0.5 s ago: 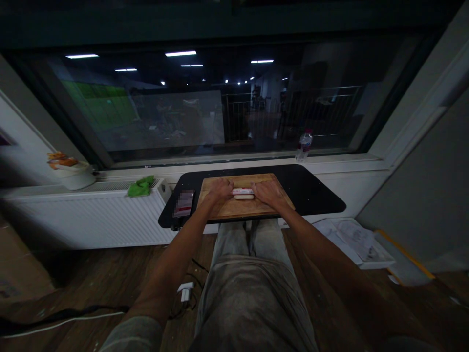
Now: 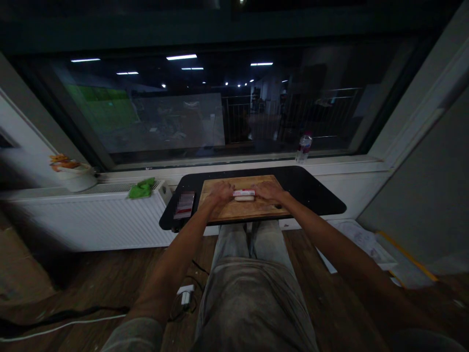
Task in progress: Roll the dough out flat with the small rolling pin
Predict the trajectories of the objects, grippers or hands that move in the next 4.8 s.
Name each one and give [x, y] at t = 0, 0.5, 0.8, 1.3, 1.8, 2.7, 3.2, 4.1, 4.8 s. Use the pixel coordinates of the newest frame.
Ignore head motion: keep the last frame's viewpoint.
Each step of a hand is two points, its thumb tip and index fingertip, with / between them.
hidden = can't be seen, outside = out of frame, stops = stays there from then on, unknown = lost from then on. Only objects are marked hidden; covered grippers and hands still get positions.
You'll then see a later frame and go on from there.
right hand: [254, 189]/[256, 192] [259, 189]/[261, 191] [257, 186]/[261, 191] [255, 192]/[255, 193] [255, 195]/[253, 193] [256, 195]/[253, 194] [257, 197]/[253, 196] [257, 200]/[251, 192] [254, 182]/[254, 182]

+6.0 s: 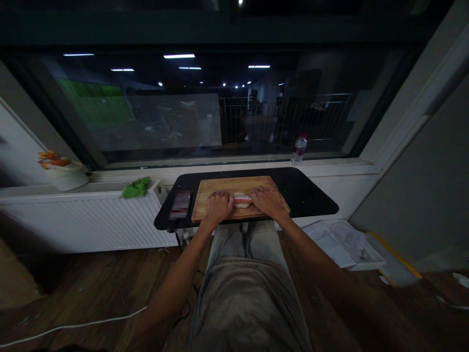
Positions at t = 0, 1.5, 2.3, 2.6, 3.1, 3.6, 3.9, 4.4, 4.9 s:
left hand: [231, 194]/[228, 198] [231, 187]/[230, 183] [232, 189]/[229, 186] [233, 191]/[228, 190] [229, 194]/[225, 200] [229, 192]/[226, 196] [229, 189]/[227, 192] stops
right hand: [252, 193]/[253, 194] [249, 182]/[250, 181] [250, 183]/[251, 182] [250, 187]/[252, 188] [251, 194]/[254, 194] [249, 190]/[252, 192] [247, 185]/[250, 186] [248, 183]/[251, 186] [249, 197]/[252, 193]

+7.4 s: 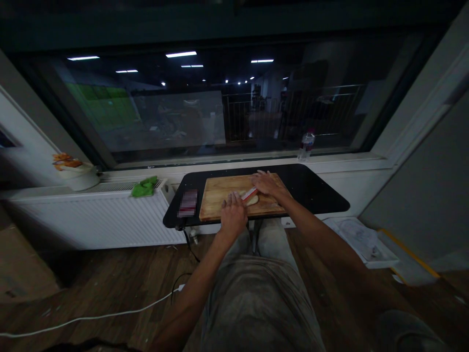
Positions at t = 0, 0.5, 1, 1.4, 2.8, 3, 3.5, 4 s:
small rolling pin with red and white label: [248, 195] [250, 179] [252, 181] [244, 187] [246, 193] [248, 191] [247, 194] [245, 202]
left hand: [242, 204]/[237, 193] [225, 191]/[225, 184] [242, 194]/[239, 194] [228, 183]/[228, 183] [239, 183]/[237, 187] [241, 181]/[238, 184] unknown
right hand: [253, 181]/[248, 180] [261, 182]/[263, 181] [255, 189]/[257, 188] [249, 191]/[247, 190] unknown

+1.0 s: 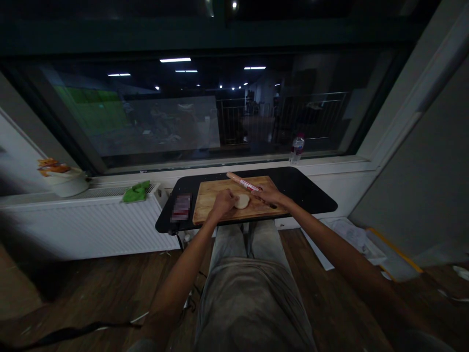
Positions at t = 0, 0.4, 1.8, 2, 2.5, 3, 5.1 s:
small rolling pin with red and white label: [245, 184] [238, 190] [240, 196] [242, 194] [241, 197] [239, 204] [239, 199]
left hand: [236, 197]/[233, 197] [222, 186]/[221, 186] [233, 186]/[231, 190] [235, 184]/[232, 187] unknown
right hand: [249, 191]/[251, 190] [243, 193]/[241, 192] unknown

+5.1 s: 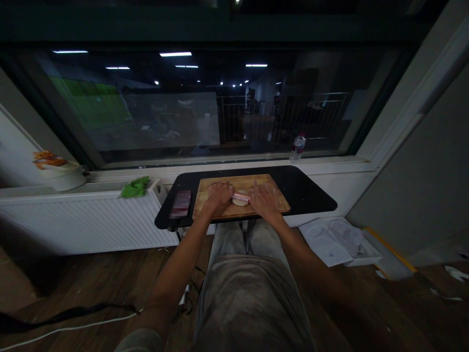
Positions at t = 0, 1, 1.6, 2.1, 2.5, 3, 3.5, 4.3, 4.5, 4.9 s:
left hand: [233, 193]/[230, 188] [237, 193]/[235, 188] [238, 193]/[233, 186] [237, 188]/[233, 185] [237, 186]/[236, 184] [236, 191]/[236, 183] [239, 185]/[237, 182] [240, 185]/[234, 180] [236, 193]/[232, 185] [233, 196]/[228, 195]
right hand: [252, 190]/[254, 179] [249, 180]/[249, 177] [250, 183]/[247, 178] [254, 190]/[256, 181] [248, 204]/[254, 191] [249, 199]/[255, 190] [255, 184]/[259, 179] [257, 185]/[259, 181] [257, 187]/[258, 179] [260, 193]/[260, 184]

